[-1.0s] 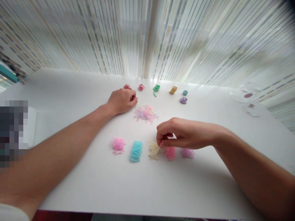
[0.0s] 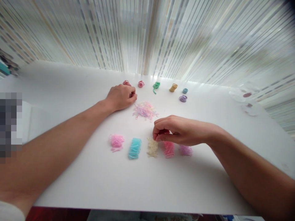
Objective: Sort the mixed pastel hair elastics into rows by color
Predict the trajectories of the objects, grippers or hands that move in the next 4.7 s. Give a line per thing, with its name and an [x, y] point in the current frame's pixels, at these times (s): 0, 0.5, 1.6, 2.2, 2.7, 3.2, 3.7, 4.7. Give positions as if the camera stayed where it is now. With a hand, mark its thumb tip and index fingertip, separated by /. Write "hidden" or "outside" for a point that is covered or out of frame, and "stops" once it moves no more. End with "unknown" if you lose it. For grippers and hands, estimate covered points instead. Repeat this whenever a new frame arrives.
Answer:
right hand: [160, 138]/[157, 144] [159, 133]/[157, 135] [167, 103]/[166, 106] stops

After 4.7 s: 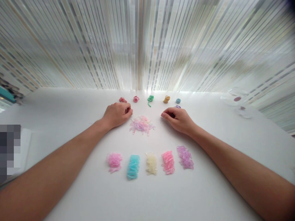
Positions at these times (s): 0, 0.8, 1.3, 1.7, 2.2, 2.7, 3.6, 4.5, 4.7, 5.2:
lilac hair elastic: [153, 127] [154, 127] [164, 119] [180, 127] [185, 138] [184, 146] hidden hidden hidden hidden
right hand: [162, 114]/[163, 118] [156, 126]/[157, 128] [169, 119]/[169, 122] [181, 127]/[185, 130] [188, 137]/[191, 141] [187, 144]/[190, 148] [188, 127]/[190, 129] stops

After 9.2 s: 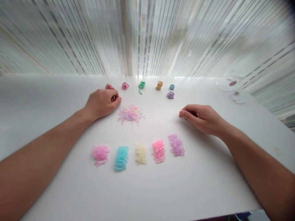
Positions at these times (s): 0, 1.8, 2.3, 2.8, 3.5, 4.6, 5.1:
left hand: [119, 99]/[117, 101] [109, 103]/[107, 107] [108, 105]/[107, 109] [108, 104]/[106, 109] [109, 103]/[104, 108] stops
right hand: [180, 113]/[183, 119] [185, 107]/[183, 114] unknown

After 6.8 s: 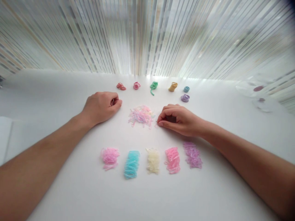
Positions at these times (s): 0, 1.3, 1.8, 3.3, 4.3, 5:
light pink hair elastic: [157, 125] [107, 155] hidden hidden hidden hidden
right hand: [159, 124]/[159, 125] [110, 152]/[110, 156] [119, 144]/[118, 146] [170, 105]/[170, 109] stops

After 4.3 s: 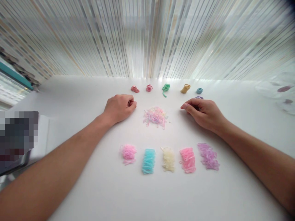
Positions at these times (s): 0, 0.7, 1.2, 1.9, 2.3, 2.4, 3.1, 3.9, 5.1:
turquoise hair elastic: hidden hidden [169, 121] [168, 119] [172, 120] [167, 129] [151, 155] hidden hidden
right hand: [183, 106]/[182, 111] [183, 105]/[182, 110] [178, 112]/[178, 112] [171, 118]/[170, 120] [176, 120]/[177, 123] [171, 127]/[171, 131] [154, 153]/[155, 159] [180, 107]/[182, 113] [178, 114]/[180, 116]

